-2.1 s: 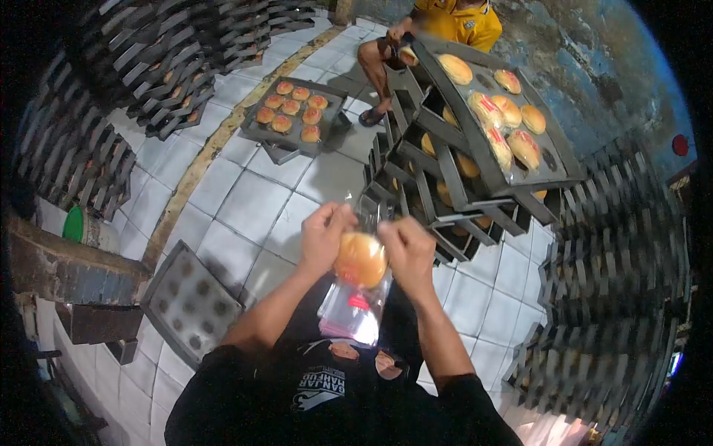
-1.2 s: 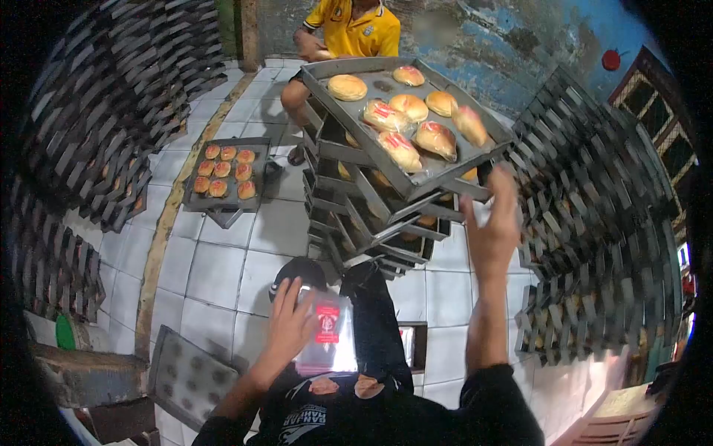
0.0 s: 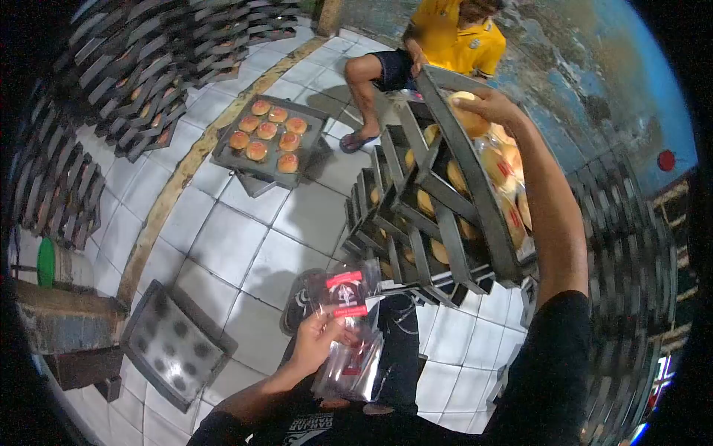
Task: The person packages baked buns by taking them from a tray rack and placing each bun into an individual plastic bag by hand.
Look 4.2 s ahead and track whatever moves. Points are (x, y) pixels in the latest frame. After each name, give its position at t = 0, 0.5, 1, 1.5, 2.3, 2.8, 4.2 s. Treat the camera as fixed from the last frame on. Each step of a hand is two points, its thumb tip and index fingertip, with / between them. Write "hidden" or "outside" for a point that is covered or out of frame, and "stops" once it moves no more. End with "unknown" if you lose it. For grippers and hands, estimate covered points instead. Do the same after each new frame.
golden round bun: (468, 113) (392, 318) (348, 314) (351, 282) (349, 344) (353, 326) (466, 115)
clear plastic bag with red label: (344, 295) (336, 254) (338, 278) (357, 297) (349, 343) (354, 327) (466, 115)
left hand: (340, 321)/(345, 310) (331, 248)/(339, 249) (339, 302)/(357, 290) (325, 278)/(361, 270) (335, 305)/(344, 302) (320, 318)/(325, 321) (334, 319)/(339, 324)
right hand: (457, 102)/(467, 106) (388, 338)/(407, 313) (350, 343)/(350, 318) (366, 351)/(363, 341) (382, 332)/(386, 332) (374, 341)/(365, 346) (528, 151)/(530, 166)

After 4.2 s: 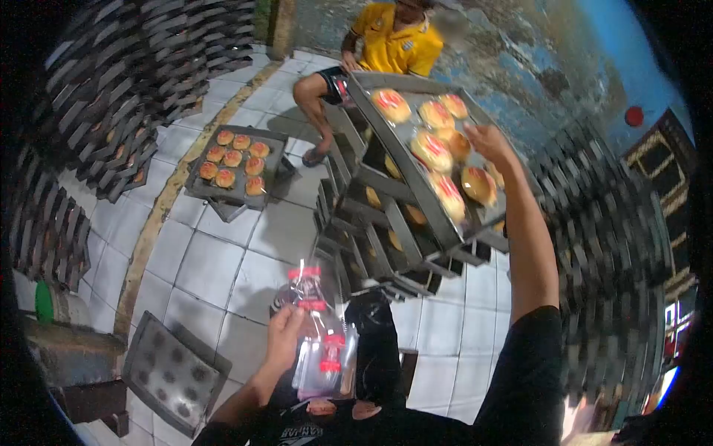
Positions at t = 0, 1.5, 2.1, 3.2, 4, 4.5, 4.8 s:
golden round bun: (455, 144) (302, 295) (309, 271) (300, 304) (313, 307) (487, 148) (231, 181)
clear plastic bag with red label: (306, 292) (302, 293) (310, 294) (301, 326) (310, 322) (529, 192) (502, 180)
left hand: (299, 311)/(305, 316) (284, 274)/(303, 267) (268, 271)/(313, 263) (278, 303)/(297, 292) (278, 316)/(282, 324) (334, 330)/(332, 306) (318, 361)/(328, 348)
right hand: (462, 127)/(470, 141) (319, 326)/(310, 297) (317, 343)/(312, 335) (335, 334)/(342, 326) (341, 318)/(341, 331) (499, 228)/(518, 209) (362, 354)/(364, 339)

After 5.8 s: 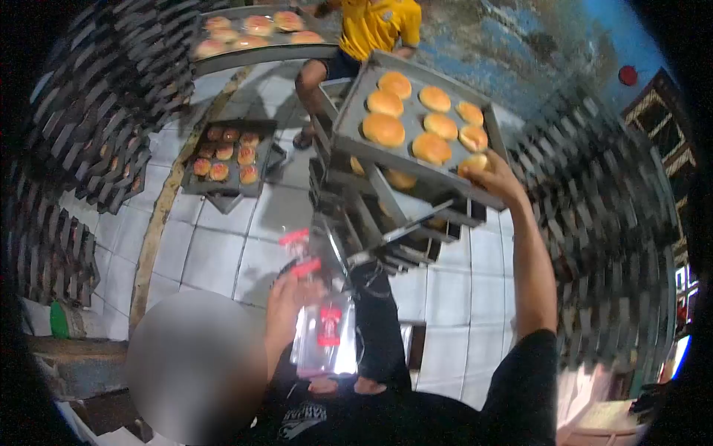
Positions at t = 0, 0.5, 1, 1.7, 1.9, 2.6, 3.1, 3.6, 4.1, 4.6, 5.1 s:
golden round bun: (474, 165) (339, 275) (307, 257) (272, 250) (300, 254) (316, 299) (318, 284) (474, 163) stops
clear plastic bag with red label: (303, 254) (310, 233) (307, 252) (273, 251) (299, 260) (315, 295) (318, 284) (474, 163) stops
clear plastic bag with red label: hidden hidden hidden hidden hidden hidden hidden (332, 332) (327, 302) (333, 312) (326, 323)
left hand: (294, 278)/(305, 272) (309, 231)/(318, 231) (300, 274)/(308, 258) (243, 250)/(274, 237) (267, 248)/(293, 241) (290, 261)/(303, 267) (284, 288)/(291, 300) (316, 325)/(322, 307) (321, 313)/(325, 311) (315, 332)/(312, 333) (320, 336)/(304, 338)
right hand: (468, 166)/(475, 155) (347, 290)/(348, 273) (318, 294)/(309, 266) (305, 348)/(309, 343) (299, 331)/(310, 327) (325, 273)/(332, 280) (337, 302)/(328, 309) (423, 282)/(437, 264) (420, 197)/(423, 185) (361, 317)/(360, 316) (378, 313)/(378, 315)

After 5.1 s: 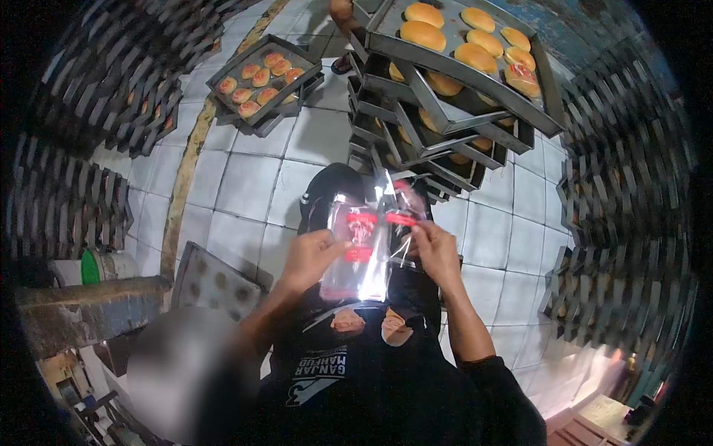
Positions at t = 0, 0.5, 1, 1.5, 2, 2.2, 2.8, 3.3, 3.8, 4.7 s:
golden round bun: (476, 58) (476, 58) (459, 32) (362, 189) (352, 184) (345, 181) (327, 158) (315, 159) (327, 198) (353, 192)
clear plastic bag with red label: (356, 234) (344, 169) (343, 162) (330, 142) (326, 145) (339, 155) (326, 157) (312, 161) (327, 196) (353, 192)
left hand: (347, 247)/(330, 249) (340, 178)/(349, 188) (334, 180)/(344, 181) (324, 137)/(334, 141) (317, 146)/(338, 142) (327, 155)/(349, 153) (306, 153)/(331, 142) (286, 152)/(315, 140) (299, 168)/(319, 162) (319, 191)/(326, 206)
right hand: (414, 229)/(414, 232) (491, 39)/(491, 54) (455, 38)/(464, 20) (379, 208)/(379, 187) (369, 202)/(371, 185) (356, 204)/(352, 181) (335, 190)/(326, 171) (320, 216)/(334, 214) (347, 207)/(349, 190) (377, 209)/(369, 204)

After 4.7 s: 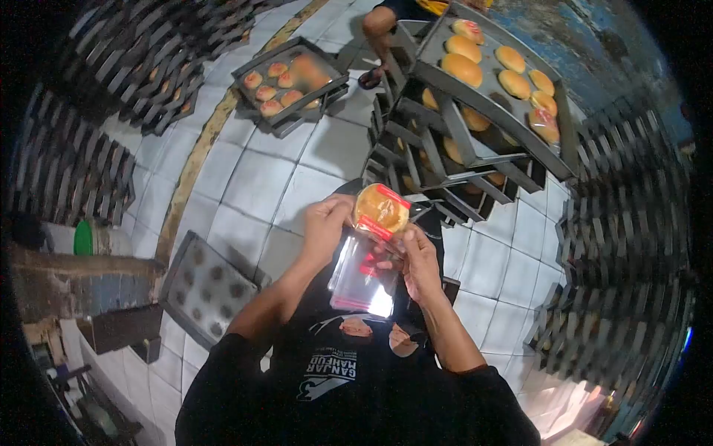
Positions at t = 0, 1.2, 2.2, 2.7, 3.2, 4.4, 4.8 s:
golden round bun: (381, 211) (222, 228) (204, 307) stops
clear plastic bag with red label: (381, 211) (222, 228) (204, 307) stops
golden round bun: (461, 69) (461, 69) (461, 69) (458, 73) (404, 170) (368, 168) (344, 169)
clear plastic bag with red label: hidden (376, 257) (387, 262) (365, 199) (341, 148) (368, 170) (347, 171)
left hand: (350, 206)/(354, 221) (208, 236)/(212, 222) (386, 275)/(395, 259) (360, 219)/(368, 217) (339, 149)/(350, 155) (333, 150)/(373, 150) (314, 157)/(342, 151)
right hand: (403, 230)/(393, 224) (414, 237)/(419, 223) (423, 288)/(425, 276) (450, 53)/(470, 60) (409, 191)/(423, 153) (358, 299)/(367, 295) (359, 297)/(380, 293)

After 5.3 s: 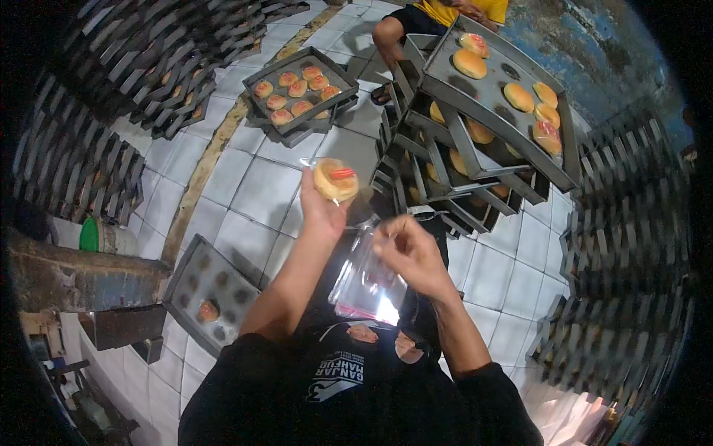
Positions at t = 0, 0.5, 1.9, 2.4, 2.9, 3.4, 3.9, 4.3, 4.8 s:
golden round bun: (335, 181) (357, 185) (373, 206) (479, 72) (461, 78) stops
clear plastic bag with red label: (336, 183) (357, 187) (373, 206) (479, 72) (461, 78) stops
golden round bun: (518, 97) (518, 97) (518, 97) (518, 97) (518, 97) (512, 94) (518, 96) (423, 199) (385, 181)
clear plastic bag with red label: hidden hidden hidden (385, 267) (402, 259) (388, 211) (376, 171) (384, 166) (387, 176)
left hand: (316, 169)/(342, 164) (330, 171)/(357, 166) (337, 203)/(337, 211) (399, 223)/(397, 189) (390, 276)/(397, 273) (377, 221)/(383, 230) (361, 186)/(373, 186) (385, 158)/(399, 164) (366, 185)/(384, 173)
right hand: (378, 246)/(388, 245) (367, 232)/(375, 231) (407, 209)/(405, 227) (500, 135)/(515, 116) (450, 238)/(451, 227) (509, 88)/(521, 83) (531, 104)/(519, 92) (434, 220)/(437, 202) (390, 220)/(388, 185)

